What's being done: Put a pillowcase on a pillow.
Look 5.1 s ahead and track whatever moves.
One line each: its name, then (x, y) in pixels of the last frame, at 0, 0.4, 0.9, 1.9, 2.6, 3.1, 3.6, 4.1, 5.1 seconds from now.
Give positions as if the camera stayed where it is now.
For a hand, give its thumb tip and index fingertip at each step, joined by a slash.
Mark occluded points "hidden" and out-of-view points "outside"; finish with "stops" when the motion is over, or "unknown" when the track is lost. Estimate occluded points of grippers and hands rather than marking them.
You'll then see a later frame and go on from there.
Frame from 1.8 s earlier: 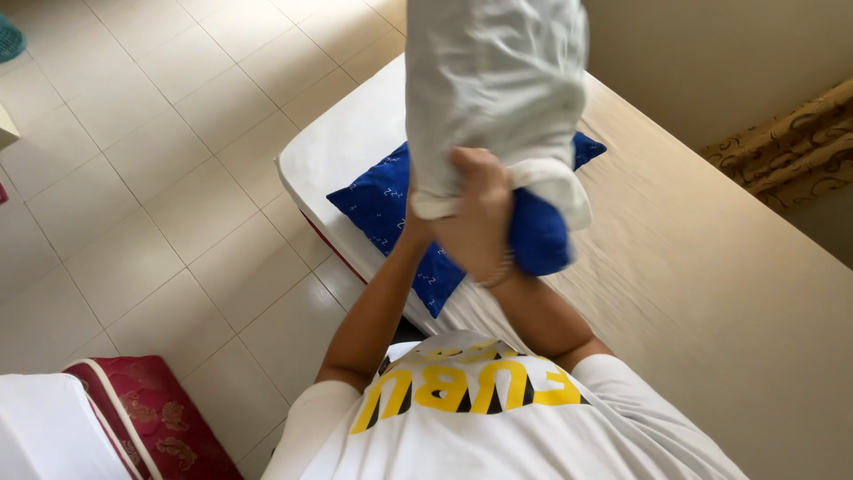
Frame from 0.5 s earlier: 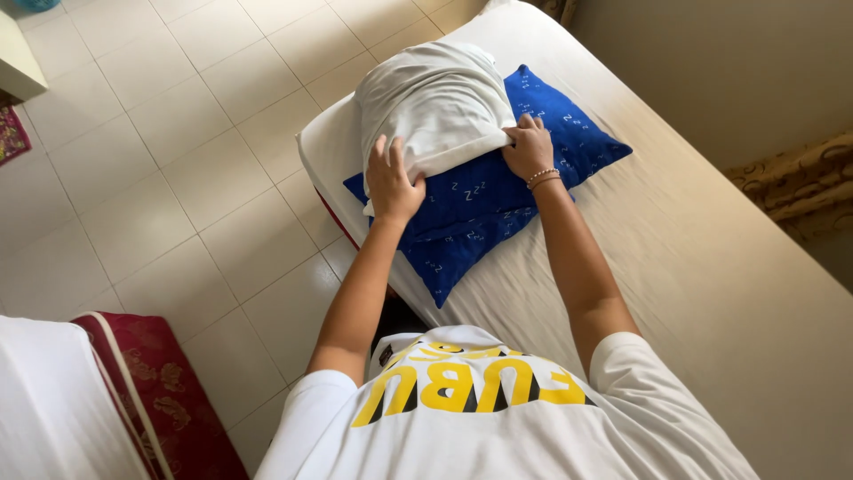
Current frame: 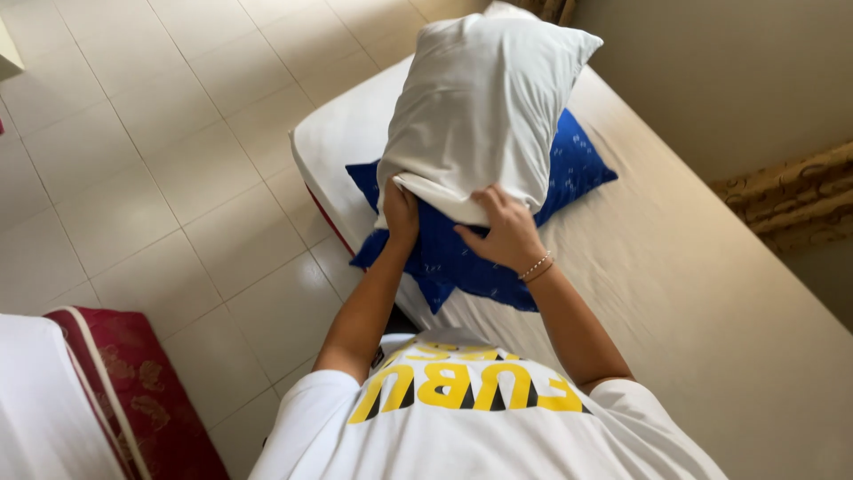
white pillowcase: (477, 113) (471, 136) (474, 140) (467, 160) (496, 180) (530, 170) (533, 83) (486, 99) (482, 96)
blue pillow with Z pattern: (453, 240) (474, 273) (475, 281) (466, 276) hidden hidden (520, 174) (489, 175) (489, 152)
left hand: (406, 181)/(404, 172) (456, 255)/(453, 241) (409, 241)/(415, 227) (380, 257)/(367, 252) (403, 252)/(388, 250) (425, 238)/(434, 233) (487, 236)/(491, 237) (426, 255)/(427, 250) (406, 207)/(408, 202)
right hand: (466, 233)/(473, 208) (535, 206)/(538, 210) (545, 237)/(546, 224) (564, 254)/(541, 230) (517, 284)/(513, 286) (558, 272)/(572, 244) (442, 226)/(438, 217) (432, 239)/(431, 234) (563, 219)/(563, 217)

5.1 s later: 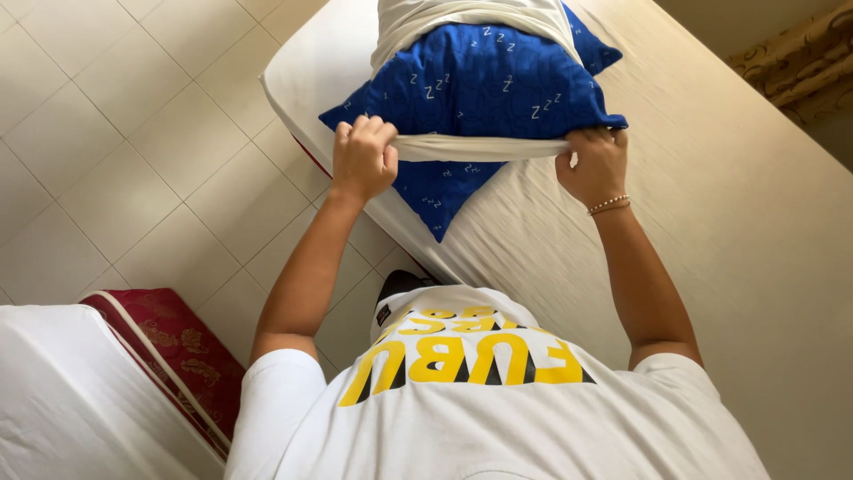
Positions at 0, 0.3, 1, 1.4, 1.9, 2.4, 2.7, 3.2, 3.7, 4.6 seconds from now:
white pillowcase: (469, 12) outside outside outside outside outside outside (442, 31) (457, 99) (475, 91)
blue pillow with Z pattern: (480, 80) (483, 39) (471, 69) (436, 13) (401, 26) (420, 36) (429, 45) (402, 95) hidden hidden
left hand: (392, 149)/(395, 144) (395, 98)/(384, 93) (383, 121)/(369, 123) (360, 71)/(362, 61) (352, 47)/(335, 50) (357, 62)/(344, 66) (364, 70)/(356, 60) (418, 52)/(425, 63) (357, 169)/(369, 168) (391, 153)/(367, 145)
right hand: (562, 153)/(562, 150) (591, 109)/(589, 98) (563, 102)/(553, 106) (549, 52)/(539, 57) (473, 41)/(478, 37) (482, 55)/(518, 23) (484, 67)/(519, 20) (520, 74)/(505, 74) (566, 191)/(547, 184) (542, 227)/(536, 229)

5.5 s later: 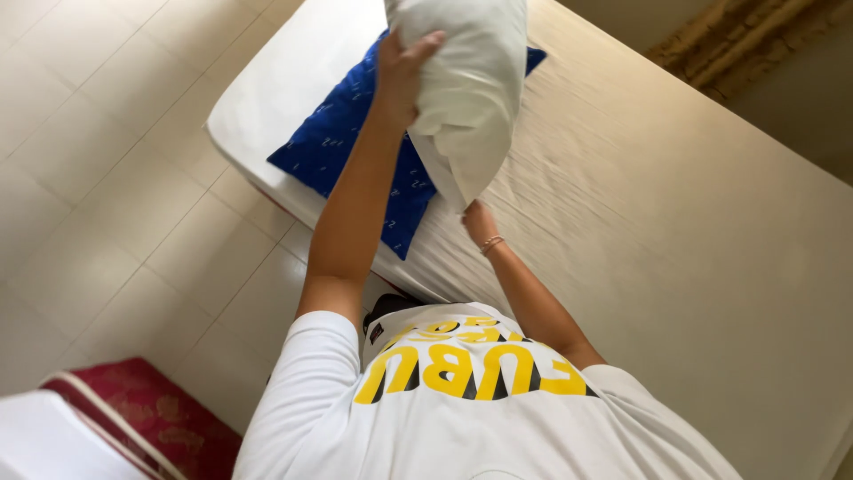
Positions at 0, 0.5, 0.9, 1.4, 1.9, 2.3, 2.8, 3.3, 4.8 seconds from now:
white pillowcase: (464, 80) (565, 182) (540, 187) (586, 185) (570, 211) (573, 199) (561, 232) (585, 229) (567, 208)
left hand: (441, 48)/(438, 32) (566, 262)/(585, 225) (497, 219)/(457, 187) (517, 183)/(496, 152) (571, 219)/(562, 185) (554, 181)/(535, 161) (558, 111)/(547, 111) (607, 121)/(582, 124) (543, 209)/(538, 178)
right hand: (470, 206)/(463, 213) (454, 272)/(454, 272) (575, 266)/(598, 281) (605, 269)/(624, 279) (609, 230)/(635, 238) (609, 214)/(636, 227) (670, 185)/(676, 200) (680, 188)/(688, 191) (575, 245)/(609, 245)

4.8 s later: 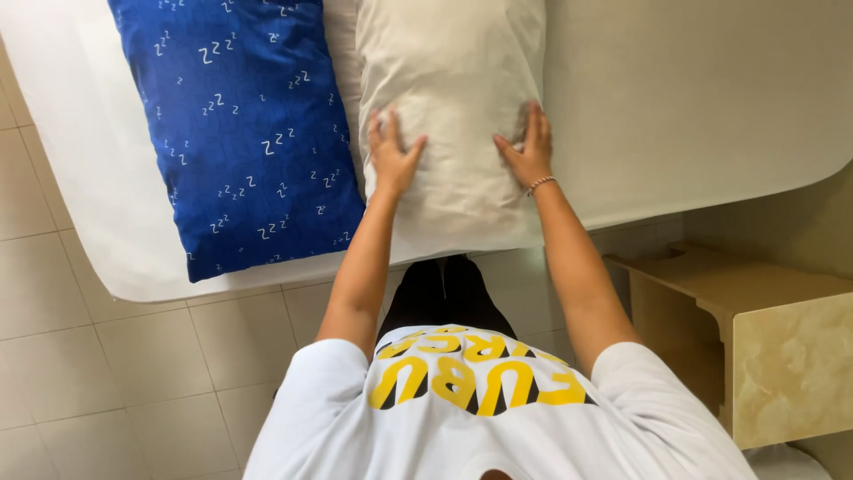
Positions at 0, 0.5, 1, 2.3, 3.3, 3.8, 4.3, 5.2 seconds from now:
white pillowcase: (453, 107) (479, 185) (659, 269) outside outside outside hidden hidden
left hand: (429, 143)/(394, 108) (422, 233)/(411, 212) (600, 317)/(580, 275) outside (779, 223)/(752, 215) (591, 410)/(575, 392) outside/(456, 472) outside
right hand: (493, 143)/(529, 107) (554, 235)/(559, 223) (716, 327)/(733, 315) outside (829, 211)/(845, 168) (630, 392)/(598, 376) (480, 457)/(452, 452) outside

